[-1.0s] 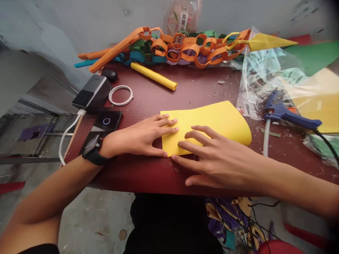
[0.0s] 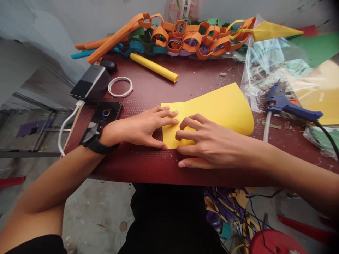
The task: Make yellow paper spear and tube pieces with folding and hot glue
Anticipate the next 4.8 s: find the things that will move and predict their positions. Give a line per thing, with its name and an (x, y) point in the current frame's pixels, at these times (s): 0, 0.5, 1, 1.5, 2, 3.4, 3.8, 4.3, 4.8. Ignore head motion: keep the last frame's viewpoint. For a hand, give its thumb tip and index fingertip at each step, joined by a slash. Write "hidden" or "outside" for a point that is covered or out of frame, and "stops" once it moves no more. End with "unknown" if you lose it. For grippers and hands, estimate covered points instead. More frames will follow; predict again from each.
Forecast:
yellow paper sheet: (207, 111) (200, 117) (195, 121) (199, 121) (199, 124) (209, 80) (204, 72) (205, 75) (207, 84)
left hand: (167, 147)/(181, 125) (166, 147)/(181, 124) (167, 147)/(181, 124) (167, 146)/(182, 124) (166, 147)/(181, 124) (185, 73)/(173, 68) (177, 66)/(168, 55) (178, 55)/(169, 56) (176, 59)/(166, 61)
right hand: (177, 162)/(184, 153) (196, 158)/(204, 153) (201, 158)/(201, 153) (217, 156)/(218, 154) (241, 153)/(240, 152) (245, 69)/(247, 47) (244, 75)/(233, 68) (234, 78)/(229, 67) (243, 67)/(240, 54)

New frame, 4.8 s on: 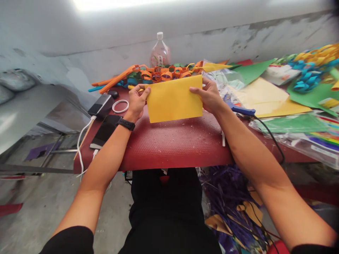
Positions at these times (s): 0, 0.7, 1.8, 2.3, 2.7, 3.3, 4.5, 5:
yellow paper sheet: (175, 99) (175, 106) (171, 106) (167, 102) (161, 104) (157, 100) (175, 106) (179, 119)
left hand: (152, 88)/(149, 89) (156, 94)/(152, 93) (154, 88)/(152, 94) (146, 86)/(145, 92) (142, 92)/(142, 94) (142, 92)/(141, 94) (150, 95)/(154, 89) (149, 86)/(151, 93)
right hand: (189, 88)/(190, 82) (186, 92)/(187, 84) (191, 90)/(190, 93) (198, 87)/(197, 89) (170, 116)/(166, 104) (168, 109)/(167, 112) (192, 78)/(192, 81) (197, 99)/(205, 99)

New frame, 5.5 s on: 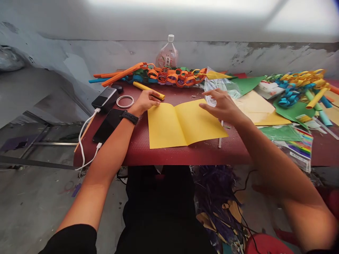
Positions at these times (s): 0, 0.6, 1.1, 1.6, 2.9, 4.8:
yellow paper sheet: (181, 124) (177, 127) (176, 128) (176, 129) (174, 122) (170, 102)
left hand: (161, 105)/(161, 98) (159, 103)/(163, 99) (173, 103)/(172, 106) (172, 101)/(173, 104) (169, 97)/(162, 101) (149, 76)/(147, 82)
right hand: (199, 106)/(199, 97) (178, 105)/(177, 107) (177, 103)/(177, 104) (174, 103)/(176, 104) (181, 96)/(186, 101) (202, 81)/(204, 76)

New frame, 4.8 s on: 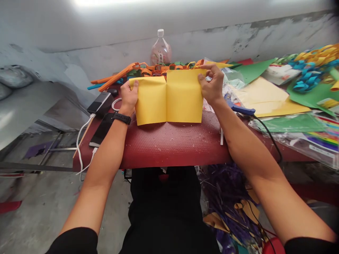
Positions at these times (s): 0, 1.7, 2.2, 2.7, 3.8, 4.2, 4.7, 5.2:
yellow paper sheet: (165, 100) (148, 88) (151, 96) (148, 92) (163, 82) (168, 95) (169, 88) (175, 99)
yellow paper half sheet: hidden (189, 87) (187, 88) (191, 84) (196, 71) stops
left hand: (140, 77)/(139, 83) (136, 76)/(130, 81) (145, 86)/(139, 84) (140, 82)/(134, 83) (152, 80)/(151, 76) (159, 93)/(158, 88) (151, 77)/(160, 85) (171, 95)/(165, 92)
right hand: (197, 74)/(198, 69) (202, 72)/(208, 56) (192, 80)/(202, 57) (195, 77)/(201, 58) (179, 93)/(182, 67) (177, 101)/(174, 91) (180, 89)/(181, 91) (180, 89)/(182, 81)

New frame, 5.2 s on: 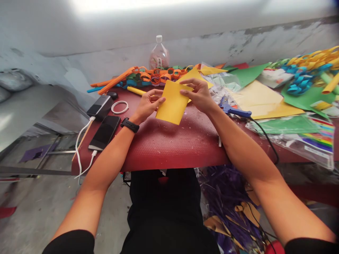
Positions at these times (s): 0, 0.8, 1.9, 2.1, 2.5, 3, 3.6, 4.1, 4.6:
yellow paper sheet: (173, 102) (173, 102) (173, 101) (174, 102) (171, 100) (169, 98) (166, 95) (163, 93) (164, 87)
left hand: (169, 99)/(164, 95) (169, 96)/(164, 99) (166, 94)/(164, 98) (166, 95)/(164, 99) (165, 93)/(162, 97) (161, 92)/(159, 96) (156, 92)/(155, 95) (154, 89)/(152, 93) (160, 91)/(156, 93)
right hand: (179, 93)/(180, 84) (178, 91)/(179, 79) (185, 82)/(185, 92) (188, 80)/(186, 91) (181, 88)/(183, 97) (177, 94)/(178, 100) (174, 101)/(178, 106) (172, 105)/(180, 110) (173, 104)/(181, 108)

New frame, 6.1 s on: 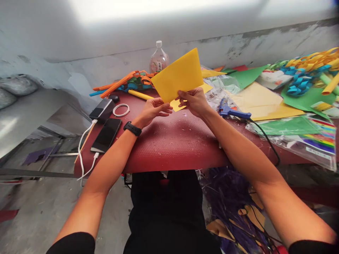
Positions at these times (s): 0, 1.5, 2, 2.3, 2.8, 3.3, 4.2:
yellow paper sheet: (179, 75) (177, 80) (173, 81) (169, 88) (172, 91) (172, 91) (169, 83)
left hand: (172, 103)/(169, 104) (171, 101)/(167, 103) (168, 101)/(164, 103) (166, 100)/(162, 102) (167, 104)/(164, 104) (168, 104)/(164, 105) (167, 99)/(163, 100)
right hand: (178, 91)/(178, 95) (176, 98)/(182, 96) (188, 91)/(194, 94) (187, 93)/(190, 96) (185, 91)/(188, 96) (183, 91)/(187, 95) (180, 94)/(180, 98)

